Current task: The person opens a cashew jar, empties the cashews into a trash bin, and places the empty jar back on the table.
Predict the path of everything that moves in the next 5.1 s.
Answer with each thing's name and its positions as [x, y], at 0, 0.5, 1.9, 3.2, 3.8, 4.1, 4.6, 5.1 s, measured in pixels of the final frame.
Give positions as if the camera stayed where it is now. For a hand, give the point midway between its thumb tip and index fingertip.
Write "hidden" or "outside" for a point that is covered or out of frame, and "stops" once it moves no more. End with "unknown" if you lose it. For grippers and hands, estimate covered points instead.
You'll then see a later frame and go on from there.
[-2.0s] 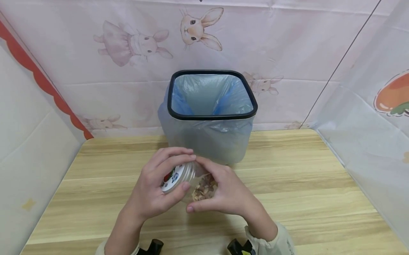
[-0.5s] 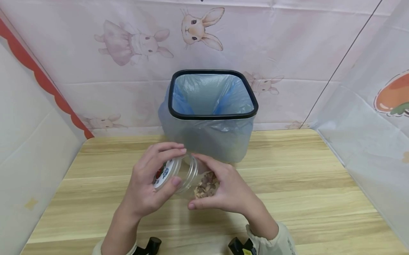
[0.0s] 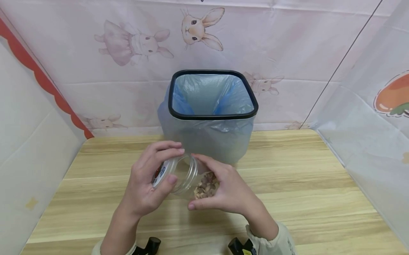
white jar lid: [164, 173] [163, 172] [162, 162] [154, 158] [147, 158] stops
left hand: [178, 162] [171, 162] [154, 172] [158, 153] [156, 152] [156, 152] [157, 153] [158, 155]

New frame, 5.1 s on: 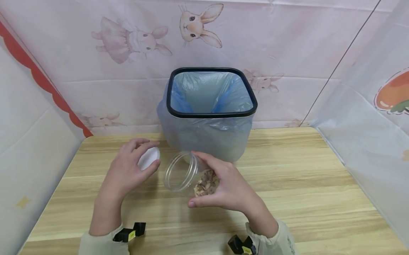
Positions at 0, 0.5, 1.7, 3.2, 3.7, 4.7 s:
white jar lid: [148, 159] [148, 160] [147, 161] [149, 166] [148, 168] [148, 173]
left hand: [157, 153] [157, 155] [155, 158] [155, 166] [155, 168] [153, 157]

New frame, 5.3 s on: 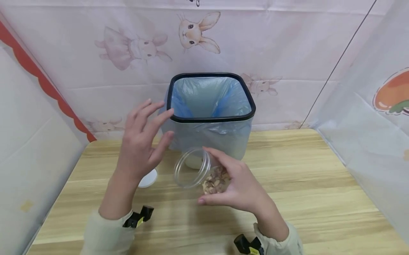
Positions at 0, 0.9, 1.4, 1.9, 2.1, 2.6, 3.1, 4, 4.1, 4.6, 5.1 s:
clear plastic jar: [203, 174] [207, 170] [211, 168] [213, 167] [214, 166] [215, 170] [223, 174] [256, 167] [259, 166] [268, 147] [264, 109]
trash bin with blue liner: [208, 119] [210, 121] [210, 120] [210, 123] [209, 126] [206, 131] [205, 135] [203, 142] [202, 142] [200, 139] [201, 138]
cashews: [216, 181] [219, 179] [222, 176] [224, 175] [226, 176] [228, 181] [233, 182] [255, 177] [257, 175] [265, 160] [271, 125]
left hand: [171, 123] [191, 124] [189, 121] [187, 123] [186, 127] [182, 134] [179, 139] [177, 150] [177, 150] [176, 145] [176, 144]
right hand: [197, 174] [203, 170] [206, 168] [208, 167] [209, 167] [209, 171] [218, 174] [252, 165] [254, 163] [261, 146] [256, 109]

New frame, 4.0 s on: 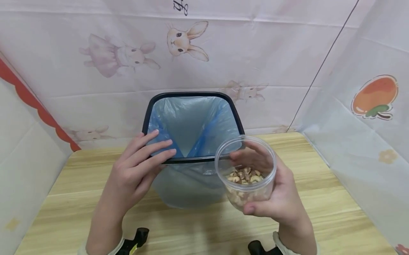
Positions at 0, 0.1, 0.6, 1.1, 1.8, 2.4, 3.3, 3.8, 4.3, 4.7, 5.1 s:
clear plastic jar: [246, 174] [250, 173] [257, 154] [252, 116] [227, 106] [226, 104] [224, 106] [221, 108] [217, 111] [216, 112] [214, 115]
cashews: [246, 183] [247, 182] [255, 167] [260, 132] [247, 115] [245, 118] [239, 118] [237, 118] [229, 119] [212, 122] [211, 124]
right hand: [242, 172] [244, 170] [251, 152] [245, 116] [220, 105] [217, 101] [210, 106] [208, 108] [204, 110] [203, 112] [202, 117]

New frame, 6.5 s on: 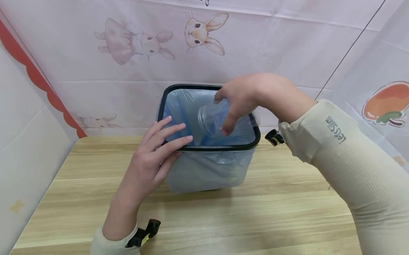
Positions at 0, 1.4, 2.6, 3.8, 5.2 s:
clear plastic jar: [224, 115] [215, 110] [260, 100] [284, 125] [264, 161]
right hand: [215, 118] [212, 113] [250, 99] [279, 120] [262, 154]

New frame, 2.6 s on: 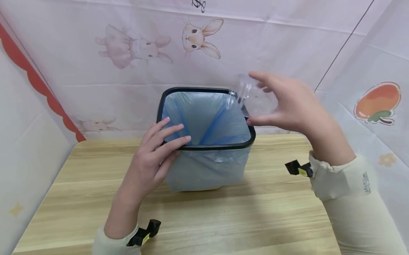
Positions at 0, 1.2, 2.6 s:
clear plastic jar: [254, 100] [278, 123] [261, 160]
right hand: [244, 98] [273, 119] [259, 153]

